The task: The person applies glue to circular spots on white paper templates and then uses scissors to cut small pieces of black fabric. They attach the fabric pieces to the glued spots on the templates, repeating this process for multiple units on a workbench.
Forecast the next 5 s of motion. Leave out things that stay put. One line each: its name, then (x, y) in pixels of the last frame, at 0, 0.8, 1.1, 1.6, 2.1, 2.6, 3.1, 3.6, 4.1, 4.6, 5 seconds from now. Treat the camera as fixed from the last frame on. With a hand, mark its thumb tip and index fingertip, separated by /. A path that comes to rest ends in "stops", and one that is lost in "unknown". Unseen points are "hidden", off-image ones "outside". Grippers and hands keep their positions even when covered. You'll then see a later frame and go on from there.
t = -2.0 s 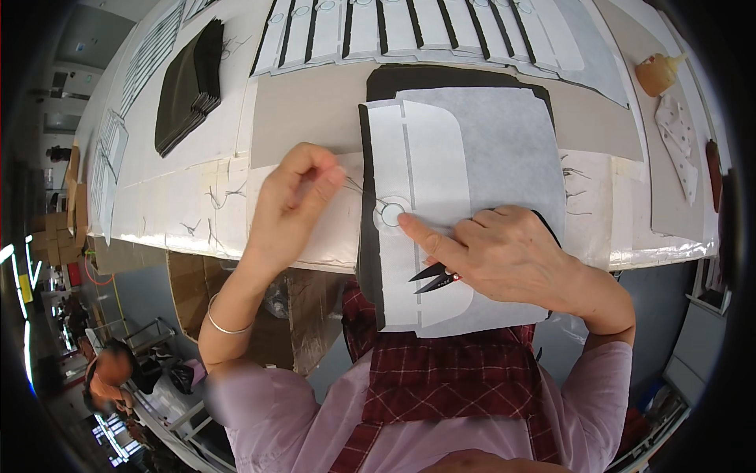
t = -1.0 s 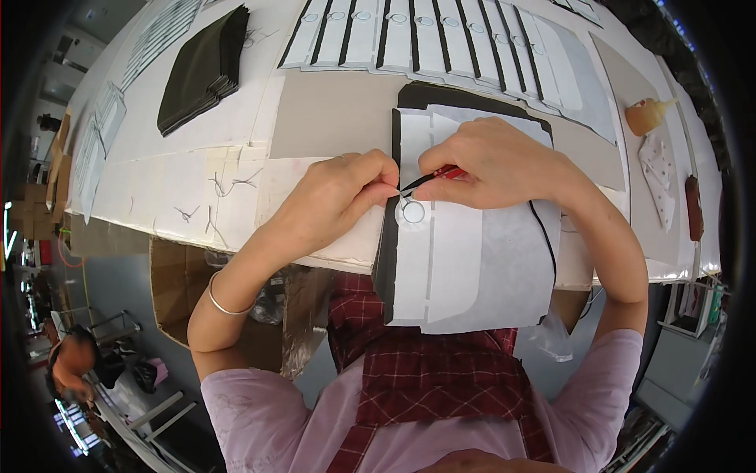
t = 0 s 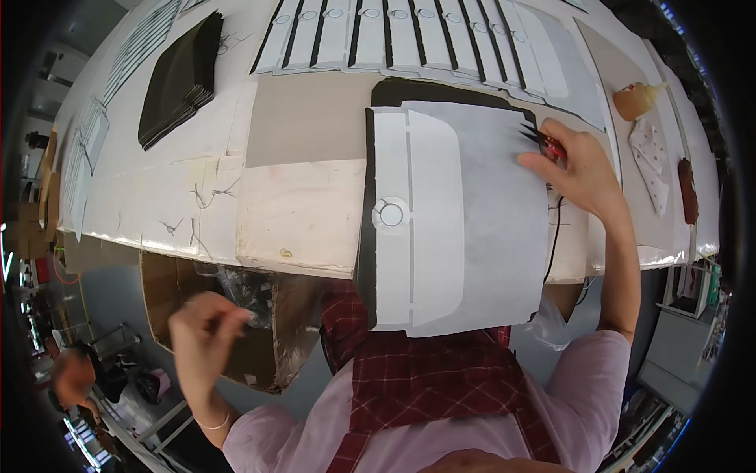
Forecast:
red-handled thread snips: (547, 144) (564, 167) (560, 130) (556, 135) (553, 111) (542, 173) (520, 291) (606, 220) (580, 237) (561, 225) (579, 278)
black fabric panel with white backing: (458, 215) (383, 184) (337, 128) (342, 112) (322, 81) (317, 79) (318, 70) stops
left hand: (244, 310)/(236, 315) (275, 185)/(271, 213) (257, 184)/(251, 218) (269, 146)/(258, 186) (246, 113)/(250, 148) (243, 113)/(231, 132) (327, 125)/(313, 82) (524, 214)/(537, 197) (549, 210)/(548, 199) (545, 204)/(534, 203) (447, 201)/(439, 195)
right hand: (525, 161)/(552, 153) (529, 177)/(565, 178) (537, 144)/(553, 120) (531, 154)/(531, 106) (531, 130)/(528, 86) (513, 188)/(524, 151) (509, 297)/(540, 278) (594, 224)/(598, 212) (571, 242)/(578, 235) (552, 230)/(563, 229) (555, 286)/(566, 264)

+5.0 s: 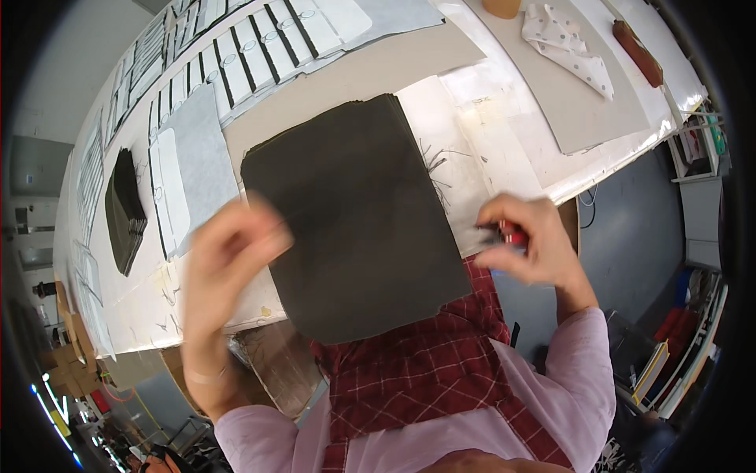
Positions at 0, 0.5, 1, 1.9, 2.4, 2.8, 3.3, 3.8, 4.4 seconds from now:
red-handled thread snips: (506, 234) (455, 307) (454, 315) (449, 278) (448, 254) (572, 226) (377, 301) (361, 300) (362, 303)
black fabric panel with white backing: (353, 218) (353, 218) (345, 214) (327, 224) (221, 167) (369, 207) stops
left hand: (278, 243)/(271, 241) (247, 279)/(250, 302) (423, 212)/(381, 244) (369, 204)/(359, 226) (286, 190)/(290, 203) (252, 258)/(240, 250) (304, 222)/(302, 216) (295, 241)/(287, 240) (293, 246)/(287, 237)
right hand: (474, 258)/(483, 225) (433, 308)/(453, 234) (424, 322)/(438, 245) (409, 273)/(406, 220) (425, 247)/(421, 203) (541, 202)/(533, 174) (377, 279)/(376, 271) (371, 277)/(374, 271) (369, 287)/(378, 274)

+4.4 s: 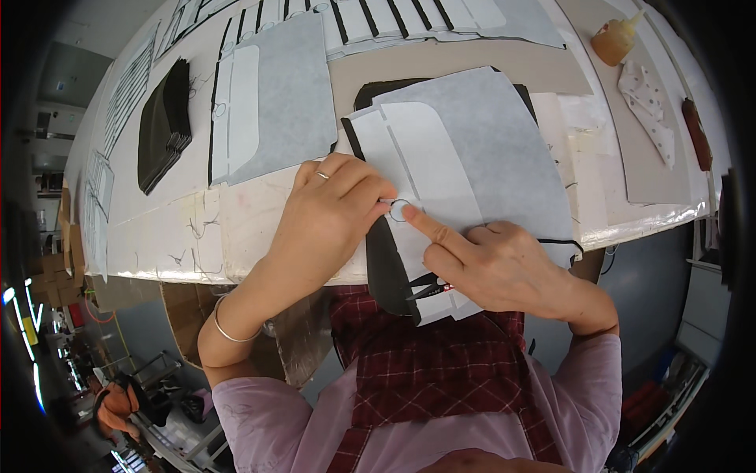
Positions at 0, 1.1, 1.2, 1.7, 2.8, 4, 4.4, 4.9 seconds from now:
red-handled thread snips: (435, 285) (436, 288) (436, 288) (437, 287) (441, 285) (418, 158) (414, 157) (559, 155)
left hand: (383, 207)/(382, 196) (383, 200)/(376, 190) (387, 197)/(377, 189) (387, 198)/(378, 191) (377, 213)/(367, 202) (369, 194)/(366, 186) (358, 196)/(354, 191) (374, 329)/(396, 334)
right hand: (445, 271)/(461, 260) (447, 271)/(459, 261) (447, 270)/(459, 260) (449, 268)/(456, 259) (453, 263)/(463, 260) (401, 185)/(449, 159) (400, 184)/(441, 155) (530, 181)/(562, 164)

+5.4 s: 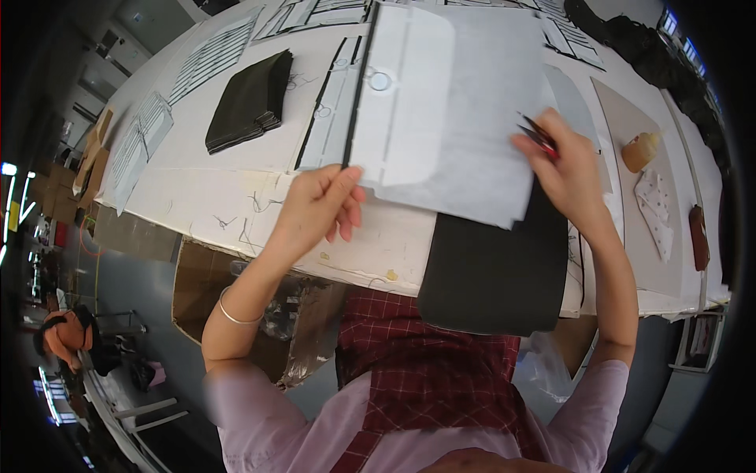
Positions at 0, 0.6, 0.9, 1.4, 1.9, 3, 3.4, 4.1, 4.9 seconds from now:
red-handled thread snips: (541, 140) (509, 132) (620, 205) (592, 269) (581, 269) (570, 260) (584, 279) (570, 304) (631, 287)
black fabric panel with white backing: (446, 109) (394, 124) stops
left hand: (355, 166)/(356, 201) (300, 155)/(285, 171) (432, 195)/(435, 186) (554, 248)/(551, 234) (555, 246)/(550, 238) (552, 240)/(543, 239) (558, 225)/(547, 226) (545, 248)/(525, 261) (416, 230)/(408, 249)
right hand: (518, 141)/(538, 136) (490, 142)/(514, 137) (608, 206)/(614, 209) (584, 272)/(592, 269) (574, 272)/(582, 273) (560, 261)/(570, 261) (574, 280)/(579, 277) (539, 303)/(561, 292) (617, 266)/(612, 284)

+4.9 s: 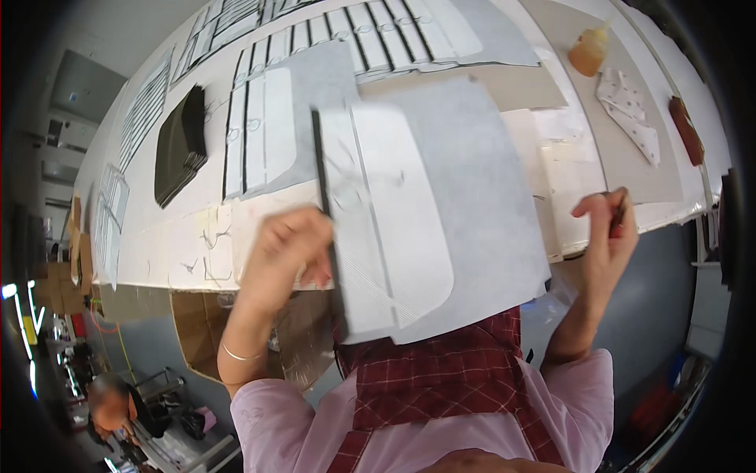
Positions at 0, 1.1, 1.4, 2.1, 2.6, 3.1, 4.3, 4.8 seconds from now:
red-handled thread snips: (618, 213) (410, 311) (398, 291) (395, 291) (394, 292) (394, 293) (395, 294) (405, 243)
black fabric panel with white backing: (431, 210) (405, 222) stops
left hand: (328, 226)/(328, 246) (336, 230)/(330, 222) (332, 231)/(330, 219) (327, 229)/(325, 220) (341, 230)/(336, 225) (342, 229)/(336, 225) (338, 238)/(336, 221) (331, 229)/(325, 220)
right hand: (592, 193)/(592, 214) (417, 288)/(396, 268) (406, 267)/(383, 251) (405, 269)/(376, 251) (405, 272)/(374, 253) (405, 272)/(373, 253) (404, 273)/(377, 255) (399, 258)/(397, 234)

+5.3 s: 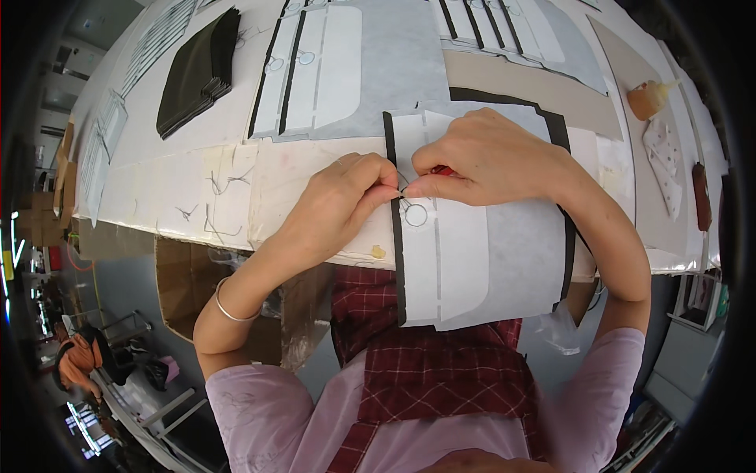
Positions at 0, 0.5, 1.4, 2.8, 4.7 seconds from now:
red-handled thread snips: (438, 174) (437, 170) (439, 164) (577, 187) (607, 193)
black fabric panel with white backing: (480, 215) (480, 215) (480, 215) (486, 214) (431, 66)
left hand: (390, 192)/(383, 184) (391, 190)/(384, 182) (387, 188)/(379, 181) (227, 277)/(220, 259) (513, 164)/(516, 153)
right hand: (417, 195)/(468, 179) (413, 191)/(461, 175) (412, 187)/(461, 170) (545, 204)/(575, 190) (601, 190)/(603, 194)

